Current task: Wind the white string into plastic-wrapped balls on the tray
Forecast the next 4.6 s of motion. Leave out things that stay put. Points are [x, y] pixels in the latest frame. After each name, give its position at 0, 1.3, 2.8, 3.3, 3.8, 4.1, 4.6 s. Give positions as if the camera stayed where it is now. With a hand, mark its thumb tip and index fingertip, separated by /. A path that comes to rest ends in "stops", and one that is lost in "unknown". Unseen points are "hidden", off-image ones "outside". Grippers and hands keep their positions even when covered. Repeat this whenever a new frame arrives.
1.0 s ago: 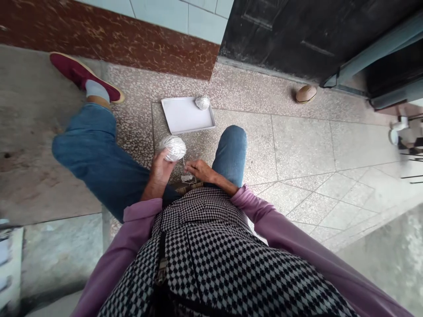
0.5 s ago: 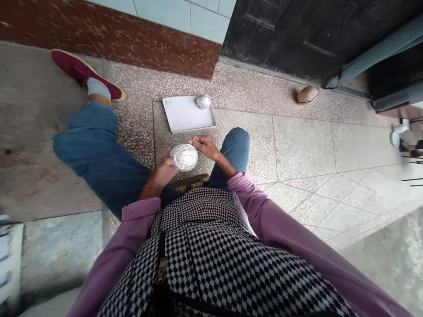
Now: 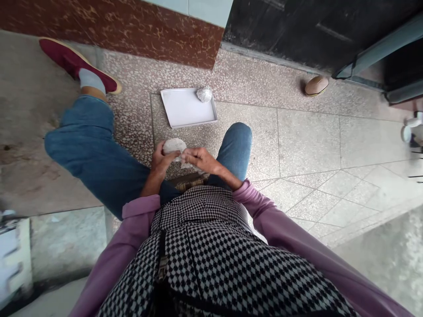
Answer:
ball of white string: [174, 147] [181, 156] hidden [166, 145] [169, 147] [171, 149] [174, 151]
strand of white string: [182, 156] [188, 142] [182, 150] [183, 147] [187, 141] [187, 142] [183, 148]
left hand: [179, 151]/[171, 142] [178, 158]/[179, 148] unknown
right hand: [172, 155]/[185, 163] [173, 134]/[193, 147] [171, 147]/[184, 157] [177, 149]/[185, 157] [174, 136]/[188, 145] [175, 138]/[186, 147] [168, 145]/[186, 154]

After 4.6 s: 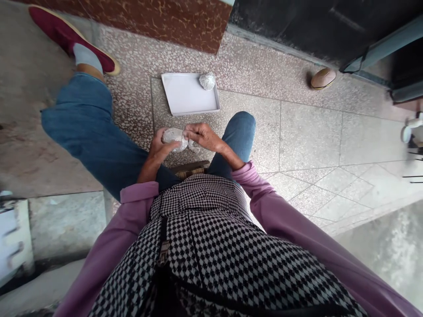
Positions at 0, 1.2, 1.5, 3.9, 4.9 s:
ball of white string: [174, 138] [181, 136] [175, 132] [136, 77] [197, 149]
strand of white string: [184, 134] hidden hidden [180, 129] [194, 129]
left hand: [181, 141]/[170, 132] [173, 134]/[180, 128] [181, 133]/[169, 126] [73, 32]/[128, 54] [193, 152]/[194, 138]
right hand: [169, 130]/[187, 141] [177, 130]/[194, 142] [167, 139]/[187, 149] [203, 82]/[204, 86] [179, 122]/[197, 131]

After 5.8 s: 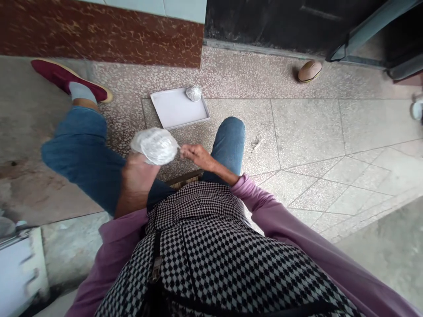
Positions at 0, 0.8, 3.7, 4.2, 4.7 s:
ball of white string: [156, 145] [167, 155] hidden [160, 108] [183, 100]
strand of white string: [180, 148] [176, 148] hidden hidden [226, 158]
left hand: [149, 148]/[145, 135] [173, 164]/[157, 147] unknown
right hand: [167, 149]/[182, 159] [167, 141]/[180, 151] unknown

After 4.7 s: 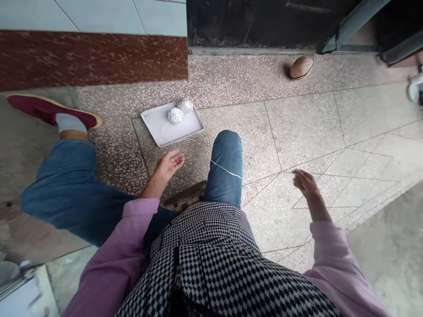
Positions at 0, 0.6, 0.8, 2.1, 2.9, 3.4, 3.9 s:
strand of white string: [226, 170] [180, 164] [178, 162] [147, 160] [171, 158] [171, 164] [200, 177]
left hand: [177, 151]/[178, 150] [189, 173]/[188, 169] [192, 172]/[189, 170] [57, 191]/[46, 215] [149, 180]/[151, 186] [65, 191]/[60, 216] unknown

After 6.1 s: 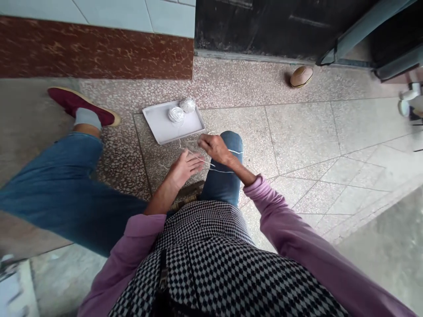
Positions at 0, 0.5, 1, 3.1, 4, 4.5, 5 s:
strand of white string: [206, 163] [185, 162] [178, 168] [202, 181] [180, 169] [164, 137] [157, 157]
left hand: [186, 147]/[199, 154] [158, 157]/[170, 160] [139, 145]/[155, 168] [191, 168]/[194, 165] [139, 142]/[138, 163] unknown
right hand: [196, 141]/[203, 147] [176, 158]/[186, 165] [180, 167]/[184, 173] [213, 156]/[215, 160] [191, 170]/[194, 175] [277, 138]/[277, 142] [202, 165]/[207, 169]

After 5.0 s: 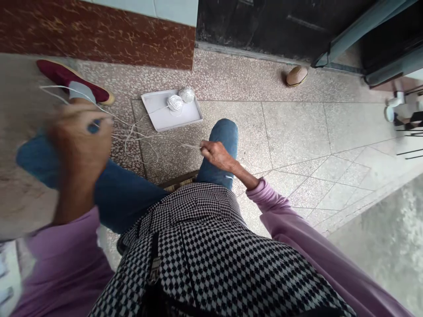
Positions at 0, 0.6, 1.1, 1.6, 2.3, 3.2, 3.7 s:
strand of white string: [155, 137] [180, 139] [152, 151] [166, 149] [164, 144] [159, 134] [154, 148]
left hand: [111, 126]/[114, 124] [126, 137]/[125, 147] [139, 141]/[137, 157] [160, 151]/[155, 143] [167, 153]/[164, 160] [142, 136]/[142, 137] [135, 134]/[136, 128]
right hand: [199, 150]/[203, 153] [239, 141]/[241, 144] [208, 137]/[204, 140] [161, 142]/[171, 145] [166, 152]/[163, 147] [161, 129]/[169, 145] [152, 154]/[157, 163]

